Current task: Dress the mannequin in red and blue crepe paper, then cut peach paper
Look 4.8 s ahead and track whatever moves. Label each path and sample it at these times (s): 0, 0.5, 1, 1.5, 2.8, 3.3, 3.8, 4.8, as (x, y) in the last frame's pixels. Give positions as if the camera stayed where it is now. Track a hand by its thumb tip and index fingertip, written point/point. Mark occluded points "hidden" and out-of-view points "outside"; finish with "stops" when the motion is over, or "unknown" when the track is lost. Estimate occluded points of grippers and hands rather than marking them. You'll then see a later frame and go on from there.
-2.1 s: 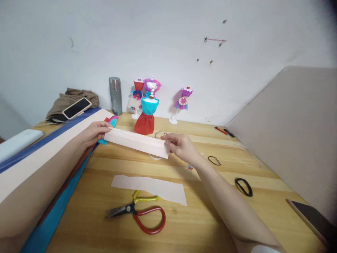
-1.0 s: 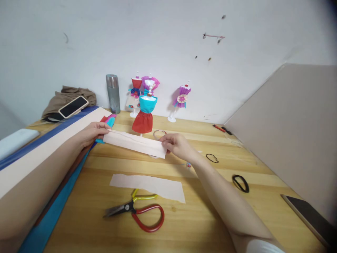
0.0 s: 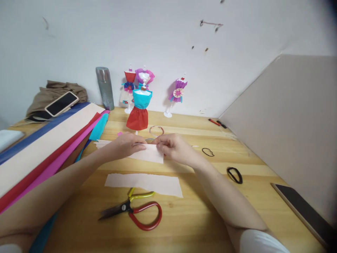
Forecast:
folded peach crepe paper: (132, 150) (131, 150) (129, 154) (131, 153) (150, 141) (152, 148) (149, 148) (140, 153)
left hand: (145, 146)/(144, 149) (145, 145)/(143, 151) (145, 148)/(139, 155) (144, 147)/(136, 153) (114, 146)/(123, 136) unknown
right hand: (162, 148)/(152, 151) (150, 150)/(149, 148) (150, 148)/(154, 153) (152, 147)/(153, 153) (177, 135)/(178, 140) (170, 138)/(170, 144) (162, 144)/(163, 146) (149, 153)/(150, 150)

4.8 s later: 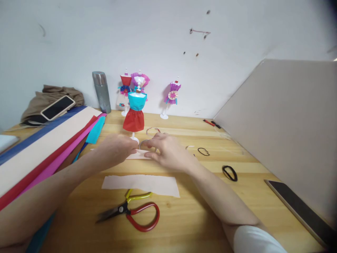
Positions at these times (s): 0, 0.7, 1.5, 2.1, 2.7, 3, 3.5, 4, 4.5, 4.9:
folded peach crepe paper: (137, 154) (144, 147) (144, 146) (145, 159) (143, 157) (144, 154) (147, 149) (148, 145) (148, 147) (147, 143)
left hand: (134, 148)/(129, 154) (121, 131)/(118, 134) (115, 125)/(117, 127) (140, 152)/(138, 157) (135, 144)/(125, 150) (128, 140)/(119, 144) (122, 135)/(121, 136) (119, 128)/(123, 127) (118, 130)/(121, 129) (115, 130)/(124, 120)
right hand: (145, 153)/(146, 151) (155, 143)/(161, 150) (155, 145)/(159, 150) (150, 153)/(153, 162) (150, 153)/(154, 162) (151, 151)/(155, 159) (157, 147)/(159, 155) (158, 144)/(162, 149) stops

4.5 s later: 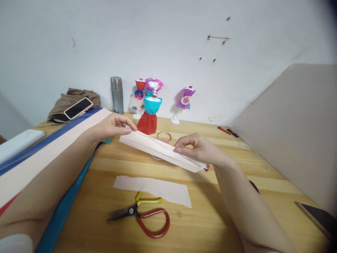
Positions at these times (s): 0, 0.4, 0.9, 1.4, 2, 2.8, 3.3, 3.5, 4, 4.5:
folded peach crepe paper: (162, 150) (161, 146) (149, 137) (147, 139) (141, 138) (112, 109) (110, 110) (105, 107) (99, 103) (105, 106)
scissors with red and yellow handles: (138, 213) (138, 213) (138, 213) (138, 213) (138, 213) (138, 213) (135, 214) (154, 190) (168, 162) (165, 157)
left hand: (133, 131)/(135, 131) (131, 131)/(138, 122) (158, 145)/(160, 137) (158, 144)/(154, 138) (153, 141)/(147, 136) (129, 110)/(122, 108) (126, 107)/(120, 105) (121, 103)/(114, 102) (117, 98)/(111, 97) (119, 102)/(113, 99)
right hand: (172, 149)/(176, 155) (173, 146)/(177, 154) (165, 143)/(165, 147) (160, 143)/(159, 149) (156, 148)/(159, 154) (148, 190)/(145, 190) (154, 218)/(126, 211) (159, 200)/(138, 172) (184, 159)/(153, 166) (177, 151)/(152, 159)

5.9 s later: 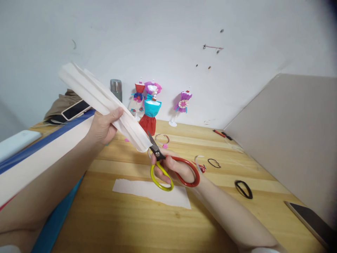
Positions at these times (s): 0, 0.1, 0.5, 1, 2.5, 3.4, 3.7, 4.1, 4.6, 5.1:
folded peach crepe paper: (107, 105) (107, 105) (107, 106) (109, 108) (116, 115) (118, 114) (119, 118) (120, 118) (114, 114) (114, 113)
scissors with red and yellow handles: (164, 161) (164, 161) (163, 160) (161, 161) (161, 163) (163, 160) (163, 159) (164, 160) (175, 153) (169, 157)
left hand: (125, 109)/(115, 101) (126, 109)/(116, 99) (125, 109)/(115, 98) (127, 112)/(118, 104) (132, 116)/(124, 106) (135, 120)/(127, 113) (134, 119)/(127, 114) (134, 118)/(127, 114) (122, 111)/(117, 108) (123, 112)/(119, 112)
right hand: (167, 158)/(154, 165) (165, 158)/(155, 166) (159, 162)/(154, 165) (164, 157)/(152, 165) (165, 159)/(151, 166) (165, 156)/(156, 163) (162, 157)/(156, 163) (162, 160)/(155, 163) (181, 154)/(166, 157) (172, 156)/(160, 162)

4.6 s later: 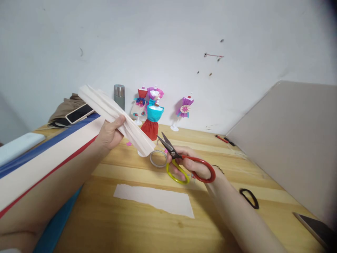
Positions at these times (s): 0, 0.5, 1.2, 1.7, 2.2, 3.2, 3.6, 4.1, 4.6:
folded peach crepe paper: (118, 118) (118, 118) (125, 124) (140, 141) (146, 145) (121, 123) (121, 124) (125, 121) (121, 126)
scissors with red and yellow handles: (179, 159) (172, 163) (174, 163) (173, 158) (174, 154) (184, 160) (186, 155) (192, 151) (182, 161)
left hand: (127, 116)/(121, 113) (128, 117)/(123, 116) (133, 121)/(127, 120) (154, 143)/(148, 138) (154, 142)/(149, 138) (141, 127)/(135, 118) (145, 129)/(136, 118) (150, 128)/(143, 118) (148, 130)/(140, 124)
right hand: (185, 160)/(169, 163) (176, 162)/(163, 168) (177, 166)/(167, 170) (159, 160)/(159, 147) (165, 158)/(159, 147) (188, 158)/(171, 168) (181, 166)/(168, 152) (178, 162)/(171, 129) (167, 170)/(167, 144)

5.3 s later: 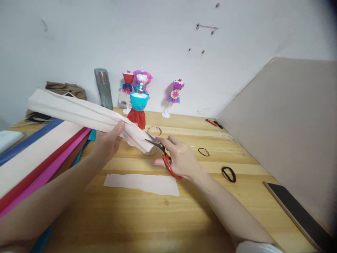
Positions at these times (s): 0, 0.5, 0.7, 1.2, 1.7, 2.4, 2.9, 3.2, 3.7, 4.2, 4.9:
scissors with red and yellow handles: (165, 152) (164, 152) (163, 152) (160, 151) stops
left hand: (129, 120)/(123, 113) (128, 121)/(122, 122) (128, 122)/(123, 124) (130, 126)/(127, 126) (130, 126)/(125, 126) (130, 126)/(129, 127) (131, 126)/(128, 127) (131, 127)/(125, 127) (129, 127)/(125, 127) (131, 127)/(129, 128) unknown
right hand: (152, 160)/(155, 140) (150, 157)/(153, 141) (150, 158)/(153, 140) (148, 157)/(151, 140) (148, 158)/(151, 141) (146, 155)/(150, 141) (146, 155)/(150, 142) (146, 155)/(151, 142) (147, 154)/(149, 142) (151, 155)/(150, 140) (145, 156)/(150, 141)

